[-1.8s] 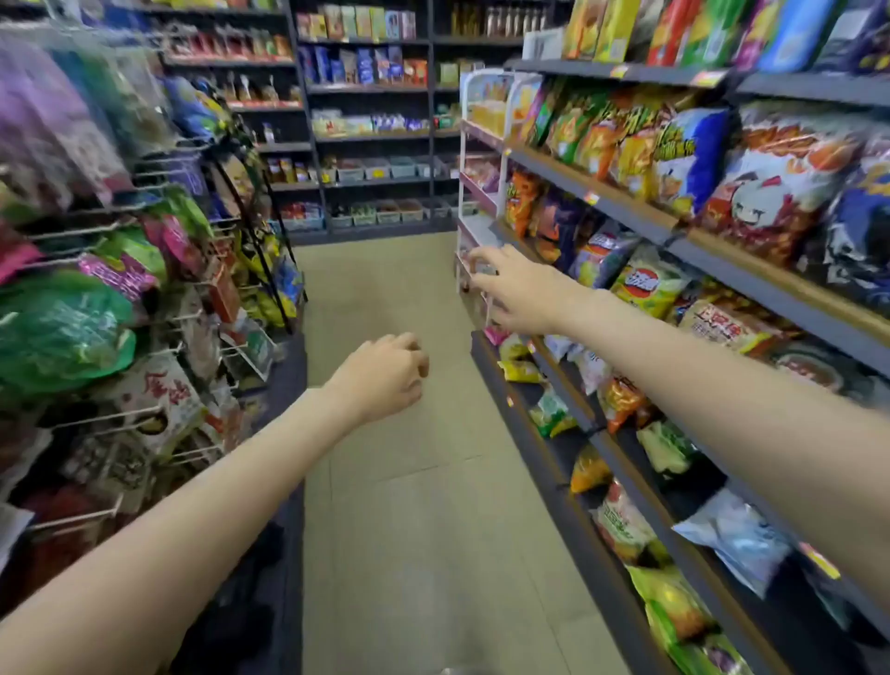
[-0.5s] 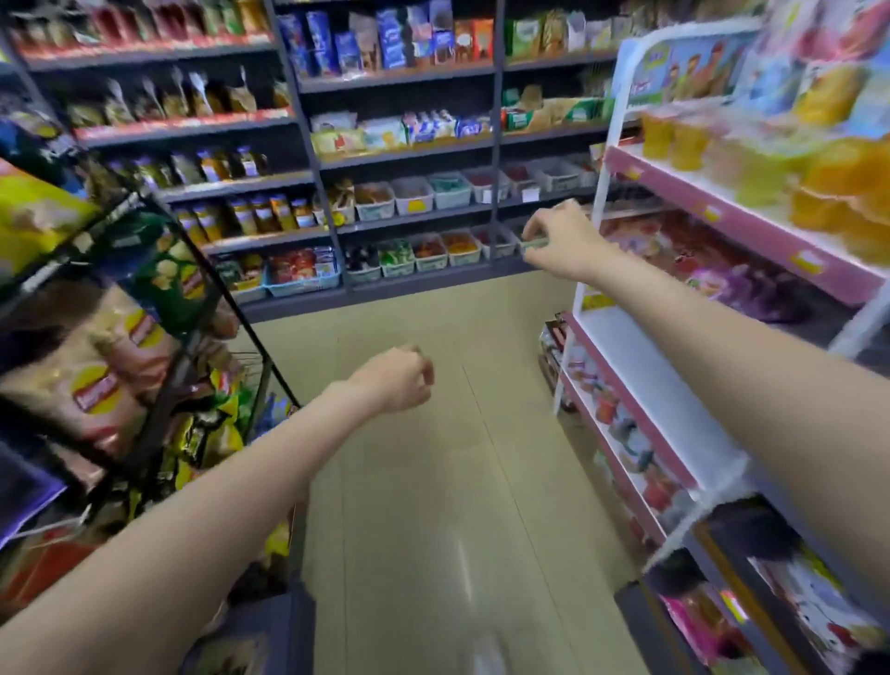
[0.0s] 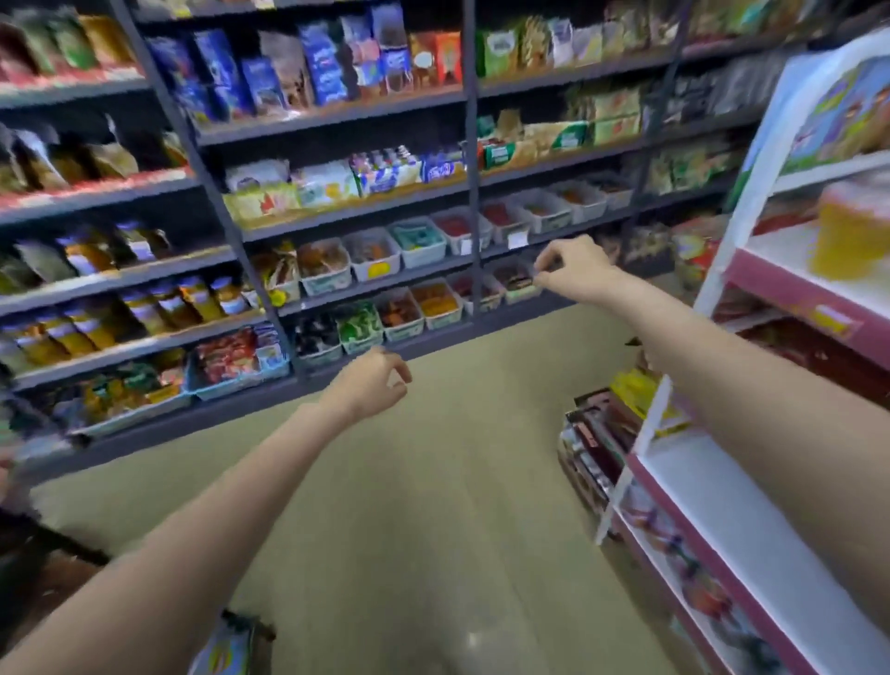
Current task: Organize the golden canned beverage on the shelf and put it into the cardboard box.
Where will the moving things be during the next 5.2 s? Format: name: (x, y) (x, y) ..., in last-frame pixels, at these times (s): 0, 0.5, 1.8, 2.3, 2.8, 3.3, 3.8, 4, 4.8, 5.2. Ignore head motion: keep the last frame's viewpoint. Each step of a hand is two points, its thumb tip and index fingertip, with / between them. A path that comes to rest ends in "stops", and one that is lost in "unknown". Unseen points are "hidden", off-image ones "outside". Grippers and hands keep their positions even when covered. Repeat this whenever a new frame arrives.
left hand: (403, 378)/(409, 374) (509, 164)/(511, 169) outside outside outside outside outside outside outside outside
right hand: (540, 273)/(543, 276) (599, 92)/(600, 93) outside outside outside outside outside outside outside outside

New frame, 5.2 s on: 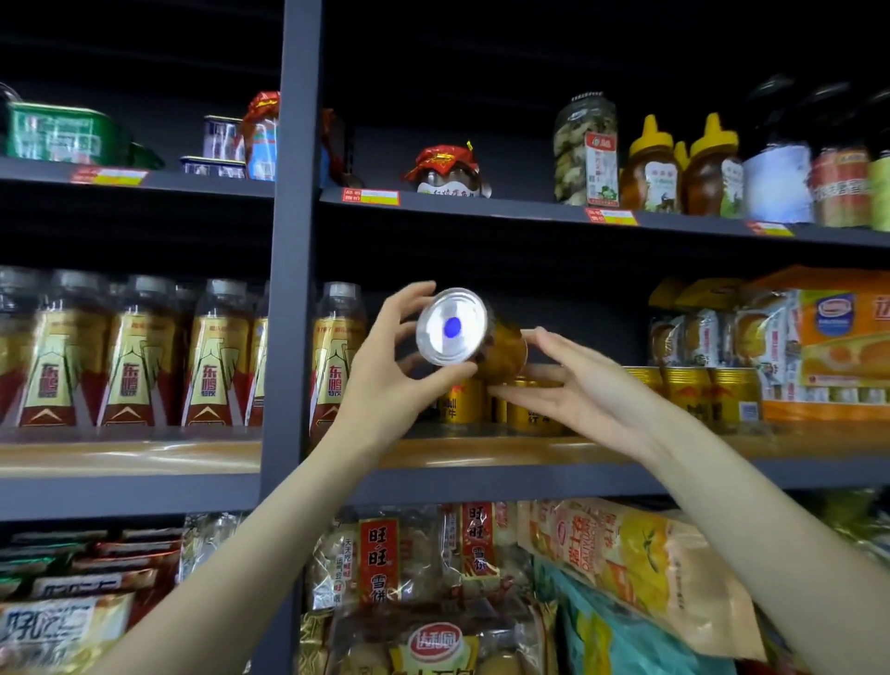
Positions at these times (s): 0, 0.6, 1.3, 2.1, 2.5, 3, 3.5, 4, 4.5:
golden Red Bull can: (470, 335) (483, 328) (497, 367) (421, 401) (413, 399) (384, 395) hidden hidden hidden
golden Red Bull can: (463, 402) (463, 402) (463, 402) (463, 402) (479, 386) (483, 376) (538, 296) (524, 333) (520, 328)
left hand: (476, 369)/(440, 283) (479, 384)/(455, 317) (405, 371)/(400, 325) (431, 394)/(427, 350) (426, 372)/(420, 350) (419, 364)/(424, 333) (503, 375)/(479, 348) (499, 375)/(487, 281) (476, 346)/(465, 310)
right hand: (523, 336)/(500, 334) (498, 338)/(517, 287) (475, 344)/(497, 305) (454, 380)/(445, 345) (449, 376)/(449, 354) (451, 381)/(451, 350) (533, 298)/(527, 278) (536, 320)/(514, 334) (532, 338)/(534, 307)

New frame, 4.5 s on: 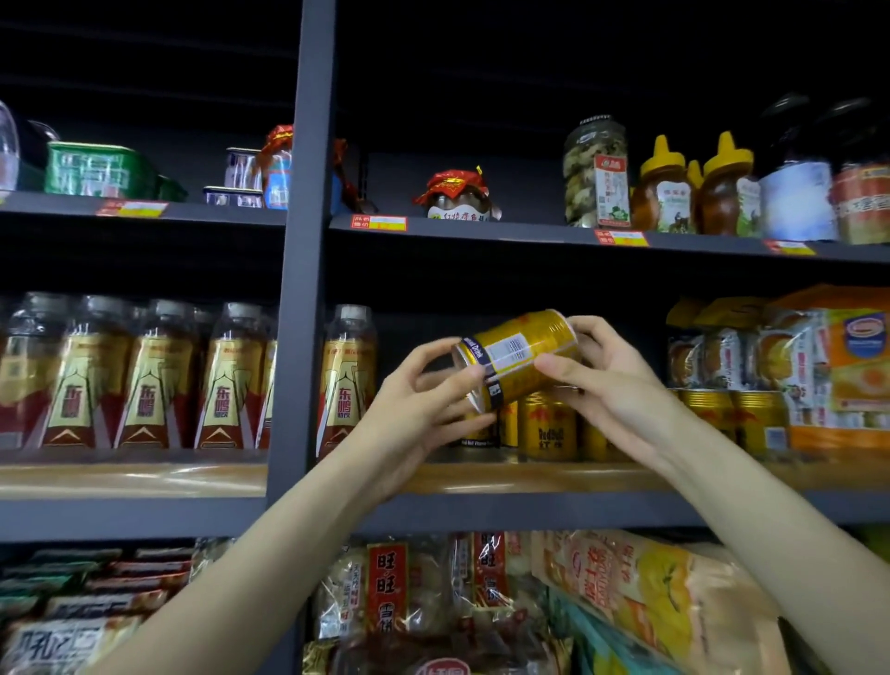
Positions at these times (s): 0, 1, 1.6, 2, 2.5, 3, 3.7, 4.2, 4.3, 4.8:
golden Red Bull can: (516, 359) (534, 336) (560, 358) (522, 372) (449, 420) (456, 417) (422, 412) (427, 421) stops
golden Red Bull can: (478, 426) (478, 426) (478, 426) (478, 426) (478, 426) (478, 426) (479, 406) (512, 346) (510, 343) (489, 360)
left hand: (482, 370)/(472, 333) (513, 396)/(488, 320) (448, 399)/(454, 361) (486, 421)/(489, 345) (413, 401)/(423, 359) (474, 405)/(477, 378) (431, 404)/(441, 376) (458, 373)/(454, 341) (495, 380)/(478, 340) (499, 414)/(477, 346)
right hand: (540, 361)/(542, 330) (558, 340)/(546, 313) (513, 401)/(551, 300) (534, 325)/(528, 347) (419, 413)/(450, 384) (492, 385)/(488, 361) (461, 399)/(450, 371) (497, 323)/(502, 298) (503, 319)/(507, 296) (512, 340)/(506, 325)

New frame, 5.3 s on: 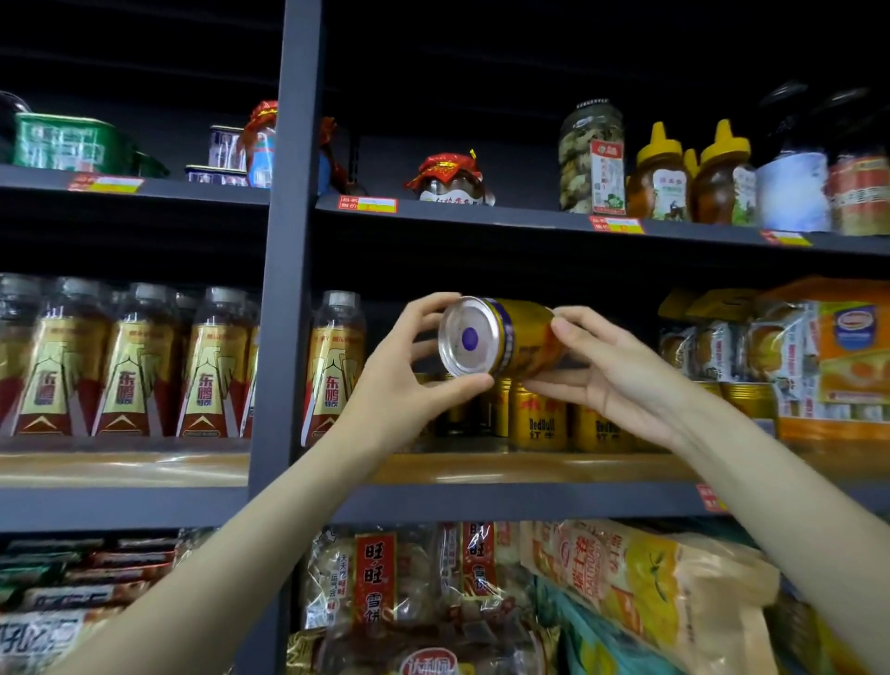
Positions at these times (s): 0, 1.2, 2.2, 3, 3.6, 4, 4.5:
golden Red Bull can: (498, 338) (497, 352) (512, 359) (463, 374) (430, 414) (439, 415) (427, 413)
left hand: (494, 382)/(468, 296) (510, 389)/(467, 287) (437, 391)/(439, 340) (458, 429)/(437, 362) (424, 420)/(424, 345) (450, 421)/(443, 355) (431, 418)/(438, 358)
right hand: (548, 325)/(530, 320) (545, 340)/(512, 344) (489, 407)/(526, 293) (486, 374)/(491, 328) (419, 409)/(421, 369) (504, 393)/(490, 356) (494, 426)/(480, 369)

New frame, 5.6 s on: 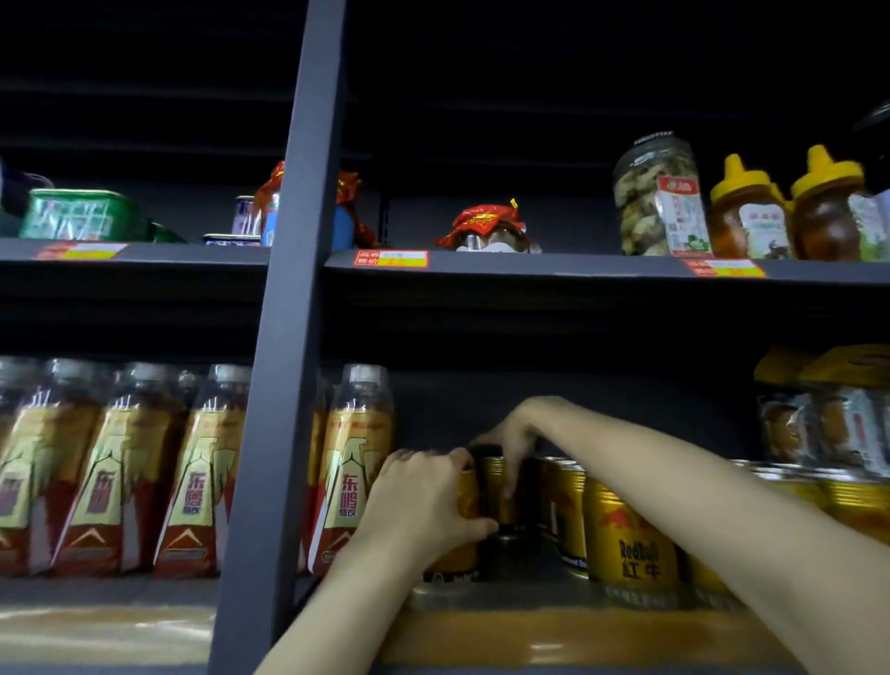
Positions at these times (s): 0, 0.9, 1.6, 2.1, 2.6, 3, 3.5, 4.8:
golden Red Bull can: (448, 526) (456, 532) (419, 532) (431, 530) (457, 527) (442, 603) stops
golden Red Bull can: (502, 494) (519, 514) (520, 516) (518, 515) (545, 445) (617, 469) (597, 477) (546, 480)
left hand: (503, 501)/(481, 434) (499, 527)/(484, 448) (448, 522)/(434, 456) (459, 522)/(439, 455) (484, 517)/(466, 459) (592, 509)/(592, 476) (616, 524)/(518, 392) (560, 545)/(507, 386)
right hand: (506, 497)/(470, 447) (507, 468)/(480, 439) (448, 486)/(435, 459) (470, 483)/(455, 446) (521, 424)/(517, 372) (617, 429)/(578, 362) (635, 416)/(593, 419) (598, 434)/(563, 434)

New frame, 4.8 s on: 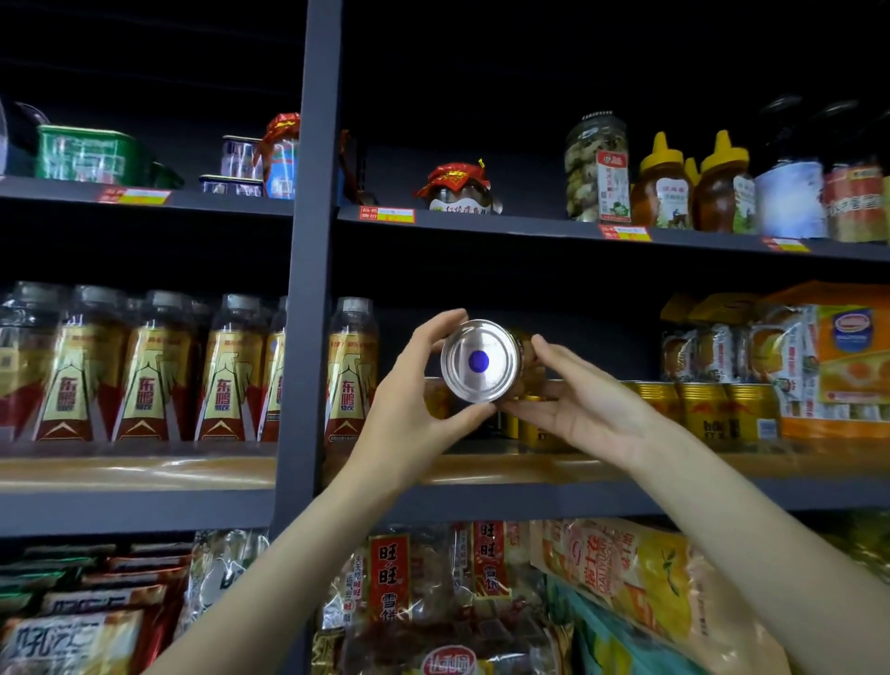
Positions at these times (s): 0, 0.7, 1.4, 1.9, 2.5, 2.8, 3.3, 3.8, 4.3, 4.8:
golden Red Bull can: (489, 362) (518, 356) (523, 350) (494, 374) (450, 415) (439, 413) (431, 407) stops
golden Red Bull can: (542, 425) (542, 425) (542, 425) (542, 425) (542, 425) (547, 414) (525, 372) (487, 397) (514, 382) (586, 372)
left hand: (496, 403)/(469, 309) (486, 416)/(475, 349) (510, 416)/(486, 332) (412, 389)/(423, 355) (460, 391)/(449, 351) (455, 413)/(447, 369) (475, 394)/(461, 337) (464, 405)/(460, 376) (500, 416)/(474, 350) (577, 410)/(531, 333)
right hand: (525, 342)/(505, 346) (525, 363)/(556, 296) (556, 325)/(542, 320) (484, 351)/(505, 335) (520, 358)/(521, 347) (510, 398)/(529, 373) (511, 332)/(530, 324) (521, 352)/(515, 366) (554, 357)/(540, 361) (604, 354)/(590, 358)

